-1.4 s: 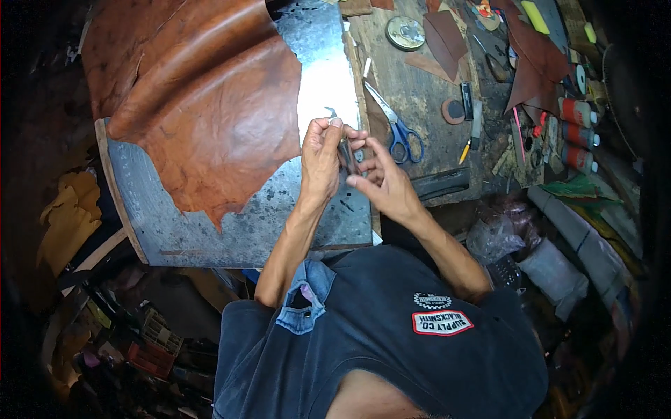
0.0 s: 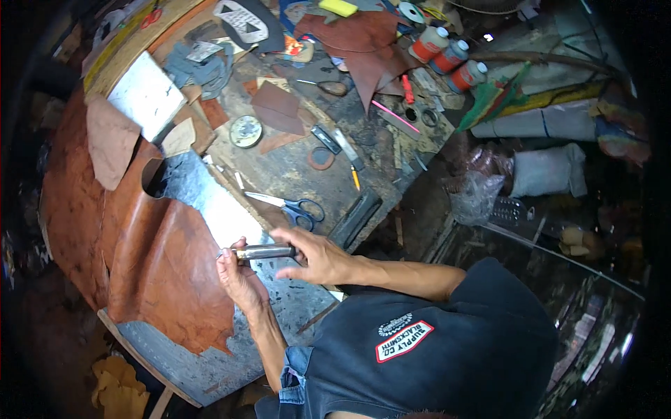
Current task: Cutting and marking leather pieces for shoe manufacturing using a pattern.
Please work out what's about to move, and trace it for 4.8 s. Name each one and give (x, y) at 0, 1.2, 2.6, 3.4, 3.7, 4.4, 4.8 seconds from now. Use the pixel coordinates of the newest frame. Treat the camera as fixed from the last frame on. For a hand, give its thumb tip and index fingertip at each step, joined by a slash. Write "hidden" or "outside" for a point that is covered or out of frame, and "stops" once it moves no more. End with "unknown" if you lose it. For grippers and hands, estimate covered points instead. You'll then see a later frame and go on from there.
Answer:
metal-handled leather knife: (260, 251) (278, 256) (294, 320) (301, 301) (305, 302) (302, 301) (358, 269)
small beige pattern piece: (178, 137) (178, 137) (178, 137) (199, 124) (210, 121) (221, 105) (221, 105)
left hand: (224, 253)/(232, 250) (249, 251)/(262, 241) (258, 290)/(276, 272) (220, 131)/(198, 117) (213, 136)/(199, 109) (208, 122)/(198, 123) (272, 252)/(262, 240)
right hand: (280, 262)/(275, 235) (293, 264)/(283, 246) (283, 312)/(277, 319) (292, 305)/(303, 302) (295, 304)/(305, 301) (293, 305)/(302, 298) (357, 260)/(349, 243)

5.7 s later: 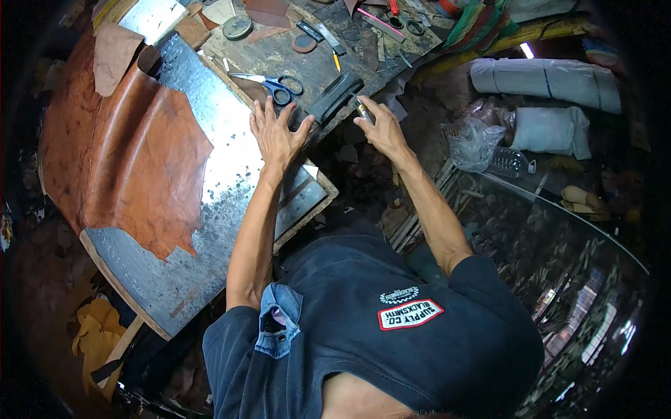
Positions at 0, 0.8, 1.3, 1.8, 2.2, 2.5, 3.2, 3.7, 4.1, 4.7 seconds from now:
metal-handled leather knife: (365, 113) (365, 110) (362, 105) (365, 105) (349, 118) (368, 101) (347, 118) (347, 118) (352, 114) (348, 120)
right hand: (362, 117)/(363, 96) (366, 115)/(349, 103) (365, 114)/(348, 100) (365, 117)/(347, 105) (365, 119)/(345, 109) (370, 112)/(354, 99) (365, 117)/(347, 105) (363, 115)/(348, 104) (363, 118)/(349, 106) (361, 119)/(345, 109)

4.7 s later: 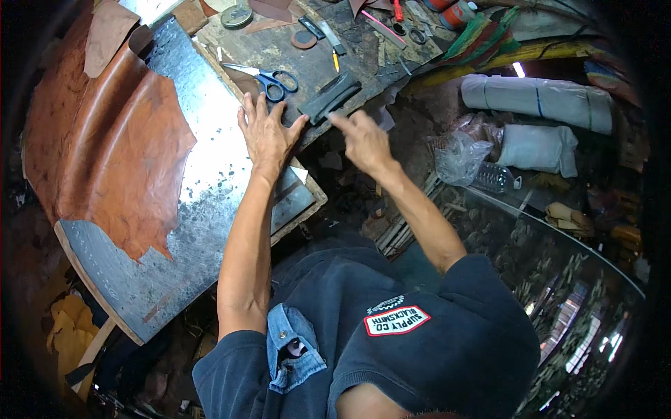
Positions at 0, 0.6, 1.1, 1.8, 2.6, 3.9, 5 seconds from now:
metal-handled leather knife: (342, 124) (344, 120) (343, 121) (336, 131) (351, 114) (368, 101) (357, 109)
right hand: (356, 123)/(340, 111) (351, 126)/(334, 113) (348, 133)/(332, 121) (344, 138)/(328, 125) (349, 131)/(334, 117) (365, 114)/(352, 100) (364, 118)/(352, 103)

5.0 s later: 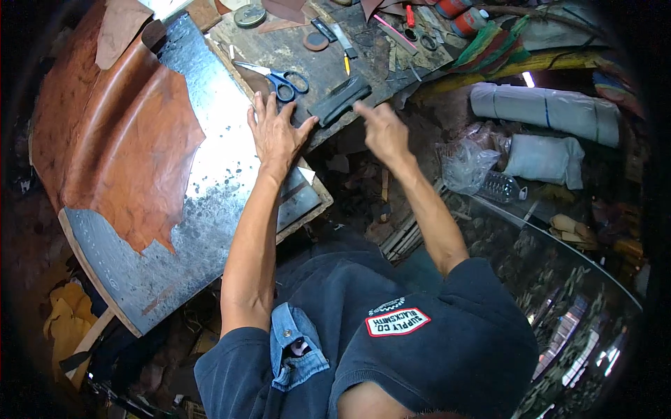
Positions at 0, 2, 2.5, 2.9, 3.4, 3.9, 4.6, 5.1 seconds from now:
metal-handled leather knife: (366, 113) (354, 122) (345, 130) (360, 116) (375, 106) (372, 105) (364, 108) (358, 114)
right hand: (373, 122)/(361, 106) (362, 128)/(348, 115) (358, 132)/(345, 119) (358, 134)/(343, 121) (374, 119)/(366, 102) (368, 113)/(368, 101) (359, 116)/(360, 104) (351, 123)/(349, 108)

